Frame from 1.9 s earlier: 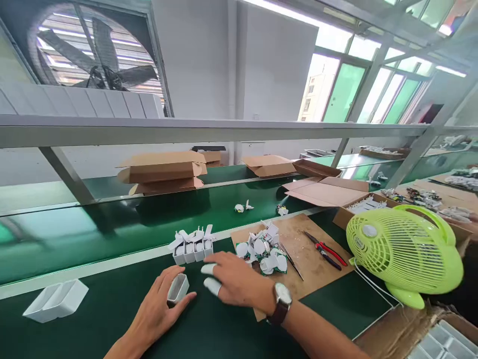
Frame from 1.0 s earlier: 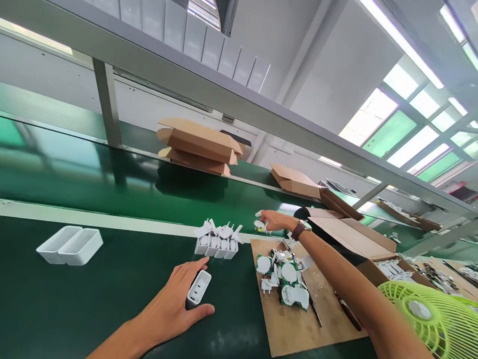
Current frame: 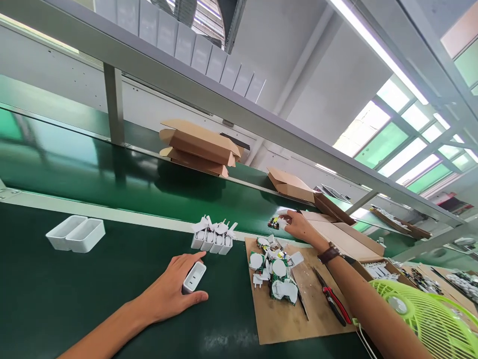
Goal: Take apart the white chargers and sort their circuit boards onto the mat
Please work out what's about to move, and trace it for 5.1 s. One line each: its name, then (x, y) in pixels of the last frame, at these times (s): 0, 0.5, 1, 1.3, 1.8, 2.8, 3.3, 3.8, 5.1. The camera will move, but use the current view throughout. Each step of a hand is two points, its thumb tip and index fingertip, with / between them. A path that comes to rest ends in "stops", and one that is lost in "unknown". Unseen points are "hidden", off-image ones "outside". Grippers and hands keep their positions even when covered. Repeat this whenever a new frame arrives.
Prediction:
white charger shell: (194, 277) (180, 272) (181, 274) (180, 274) (185, 279) (189, 284) (190, 285) (191, 284) (199, 287)
circuit board with white plug: (277, 222) (219, 293) (222, 289) (223, 286) (216, 290) (216, 285) (218, 283) (219, 283) (208, 277)
left hand: (204, 287)/(203, 254) (194, 286)/(192, 251) (196, 294)/(193, 251) (192, 290)/(189, 246) (186, 290)/(192, 253) (190, 289)/(201, 263) (189, 291)/(200, 263) (190, 291)/(201, 262) (195, 303)/(196, 253)
right hand: (283, 226)/(274, 216) (221, 306)/(212, 279) (225, 294)/(216, 274) (229, 287)/(224, 266) (219, 290)/(218, 274) (221, 304)/(210, 286) (221, 304)/(211, 282) (219, 300)/(213, 277) (212, 295)/(201, 290)

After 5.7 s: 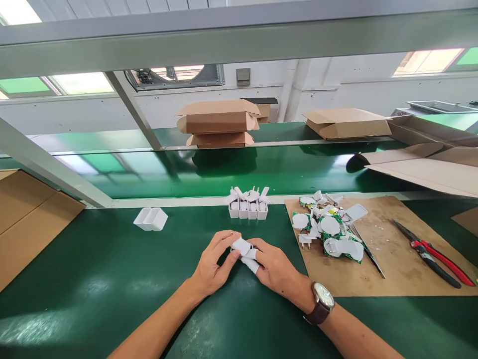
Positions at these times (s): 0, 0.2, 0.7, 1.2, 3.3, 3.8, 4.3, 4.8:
metal tweezers: (369, 252) (369, 252) (369, 252) (369, 252) hidden (321, 253) (273, 244) (267, 246)

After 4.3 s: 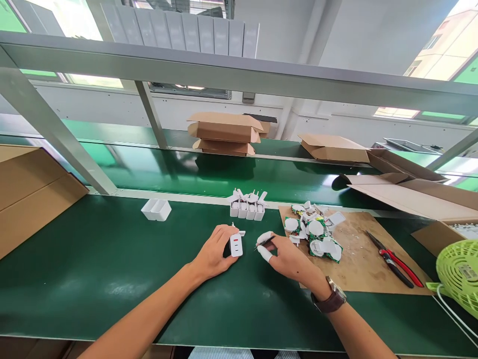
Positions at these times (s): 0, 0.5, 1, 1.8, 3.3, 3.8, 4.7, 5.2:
metal tweezers: (267, 240) (263, 240) (264, 242) (264, 255) (267, 247) (386, 240) (352, 251) (352, 251)
right hand: (260, 246)/(258, 246) (250, 238)/(248, 241) (253, 239)/(248, 242) (252, 249)/(248, 249) (256, 244)/(250, 244) (374, 234)/(368, 228) (262, 239)/(251, 234) (246, 244)/(241, 247)

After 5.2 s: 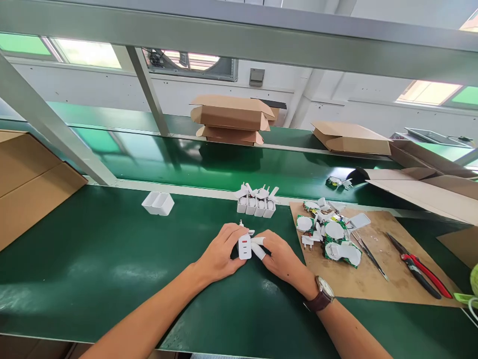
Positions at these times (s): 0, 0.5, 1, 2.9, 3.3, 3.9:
white charger shell: (244, 246) (256, 244) (259, 247) (204, 164) stops
white charger shell: (164, 203) (164, 203) (164, 203) (164, 203) (162, 201) (223, 230)
circuit board with white plug: (336, 182) (336, 182) (336, 182) (336, 182) (279, 170) (273, 252)
left hand: (244, 249)/(252, 231) (253, 257)/(244, 230) (249, 250)/(246, 226) (210, 183)/(206, 171) (169, 203)/(161, 192) (225, 229)/(216, 237)
right hand: (255, 245)/(249, 248) (255, 243)/(251, 238) (256, 236)/(248, 234) (269, 178)/(271, 173) (284, 179)/(283, 178) (274, 234)/(269, 232)

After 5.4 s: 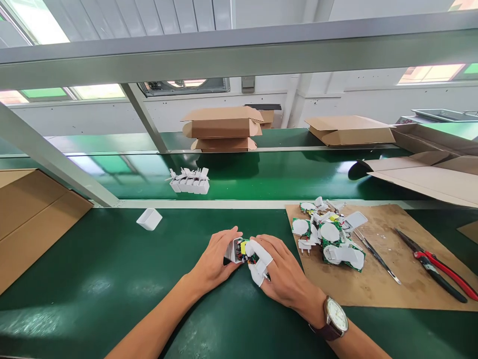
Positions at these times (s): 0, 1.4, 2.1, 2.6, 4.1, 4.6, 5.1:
white charger shell: (232, 251) (236, 252) (235, 253) (237, 255) (238, 251) (245, 247) (247, 256)
left hand: (239, 256)/(237, 230) (244, 256)/(242, 229) (243, 258)/(242, 231) (241, 263)/(242, 230) (238, 254)/(234, 228) (248, 265)/(233, 228) (244, 262)/(235, 235)
right hand: (263, 264)/(248, 247) (265, 264)/(247, 251) (263, 263)/(246, 253) (256, 259)/(245, 248) (250, 258)/(242, 253) (254, 247)/(246, 240) (251, 250)/(242, 249)

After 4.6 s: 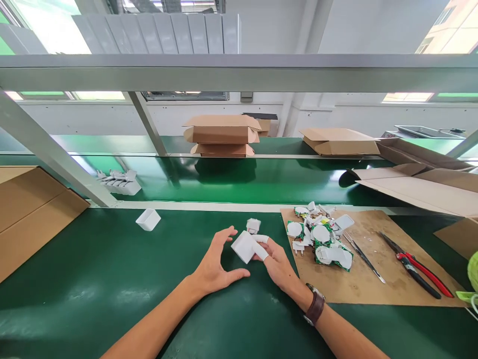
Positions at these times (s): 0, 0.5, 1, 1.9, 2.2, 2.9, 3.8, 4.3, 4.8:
white charger shell: (243, 246) (245, 253) (246, 254) (252, 220) (262, 222) stops
white charger shell: (148, 219) (148, 219) (148, 219) (148, 219) (148, 219) (218, 231) (235, 247) stops
circuit board with white plug: hidden hidden hidden hidden hidden hidden (334, 229) (252, 259) (252, 254)
left hand: (245, 264)/(233, 228) (242, 261)/(235, 234) (242, 261)/(236, 233) (255, 229)/(249, 203) (250, 233)/(245, 208) (217, 239)/(221, 217) (236, 257)/(239, 238) (236, 256)/(232, 248) (236, 260)/(233, 236)
right hand: (252, 246)/(244, 240) (249, 249)/(240, 248) (247, 250)/(240, 249) (248, 267)/(237, 258) (254, 266)/(238, 260) (252, 272)/(233, 265) (344, 237)/(325, 224) (254, 250)/(258, 257) (263, 262)/(256, 251)

